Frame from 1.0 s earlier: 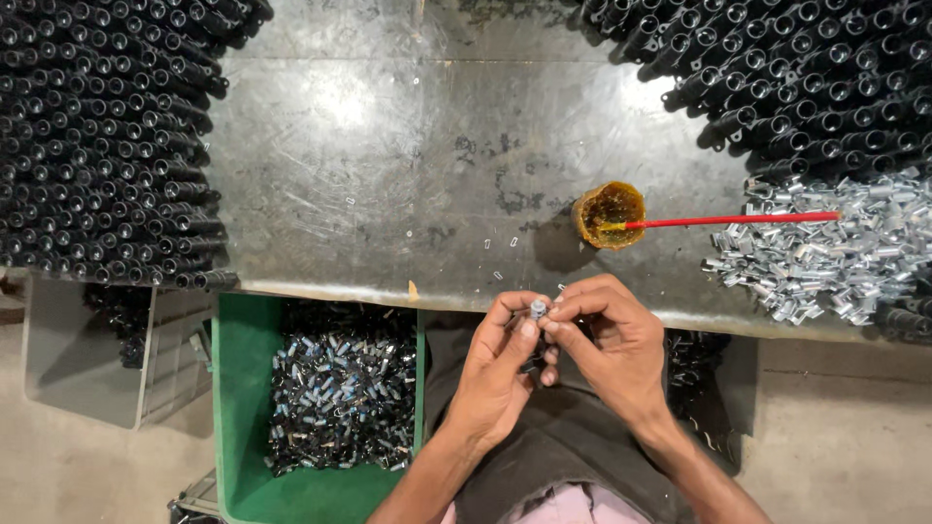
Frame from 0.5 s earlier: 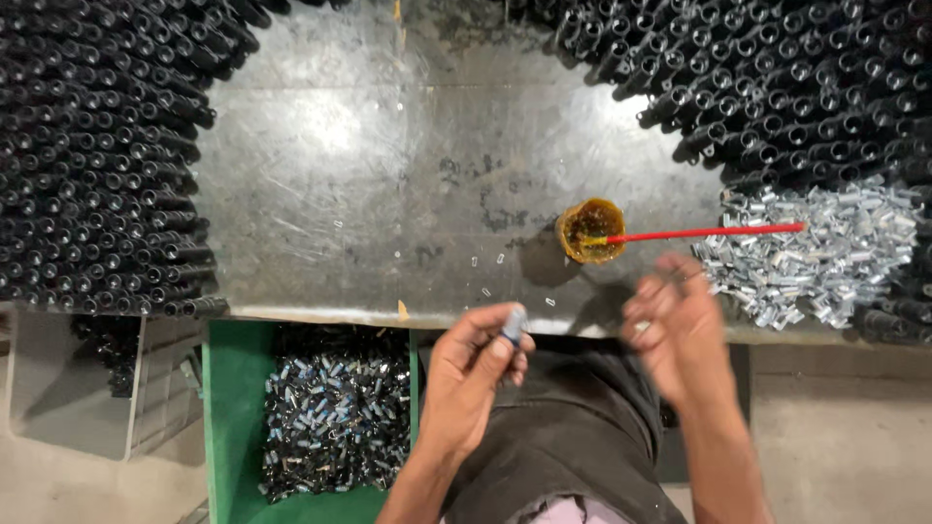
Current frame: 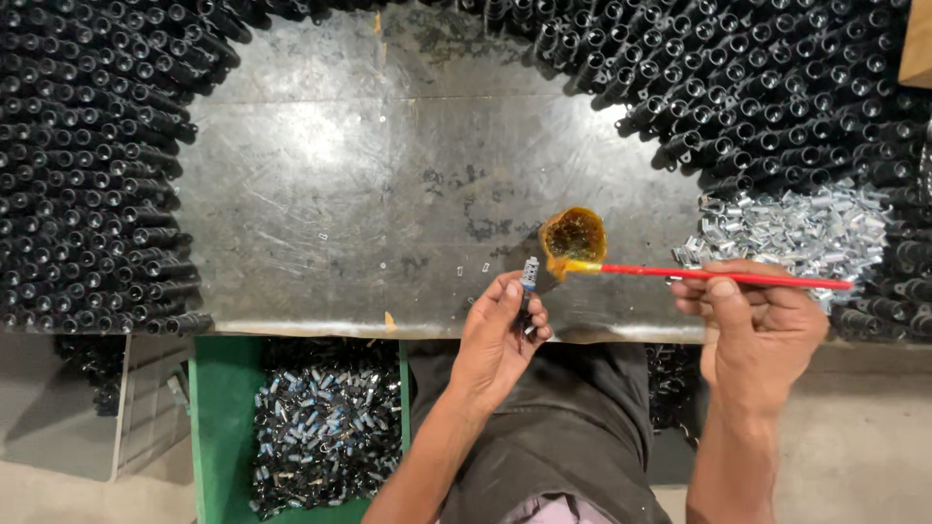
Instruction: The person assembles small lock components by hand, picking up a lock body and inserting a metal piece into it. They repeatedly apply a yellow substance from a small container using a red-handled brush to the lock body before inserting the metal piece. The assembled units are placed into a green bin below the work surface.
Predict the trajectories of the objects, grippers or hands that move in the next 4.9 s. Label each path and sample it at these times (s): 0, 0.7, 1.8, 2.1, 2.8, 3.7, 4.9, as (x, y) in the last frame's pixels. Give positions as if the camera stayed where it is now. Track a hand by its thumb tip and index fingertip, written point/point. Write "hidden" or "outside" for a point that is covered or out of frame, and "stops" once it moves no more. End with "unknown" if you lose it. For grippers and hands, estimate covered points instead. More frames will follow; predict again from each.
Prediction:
red-handled brush: (705, 275) (681, 235) stops
tiny metal clip: (533, 307) (533, 307) hidden hidden (546, 304) (483, 304) hidden
left hand: (512, 286)/(526, 280) (368, 411)/(363, 397) (462, 324)/(433, 279) (424, 313)/(430, 285) (460, 316)/(470, 278) (427, 316)/(433, 295) (387, 265)/(389, 252)
right hand: (716, 270)/(716, 260) (573, 342)/(565, 322) (516, 319)/(485, 281) (505, 302)/(474, 268) (579, 329)/(553, 308) (504, 328)/(493, 312) (496, 351)/(484, 329)

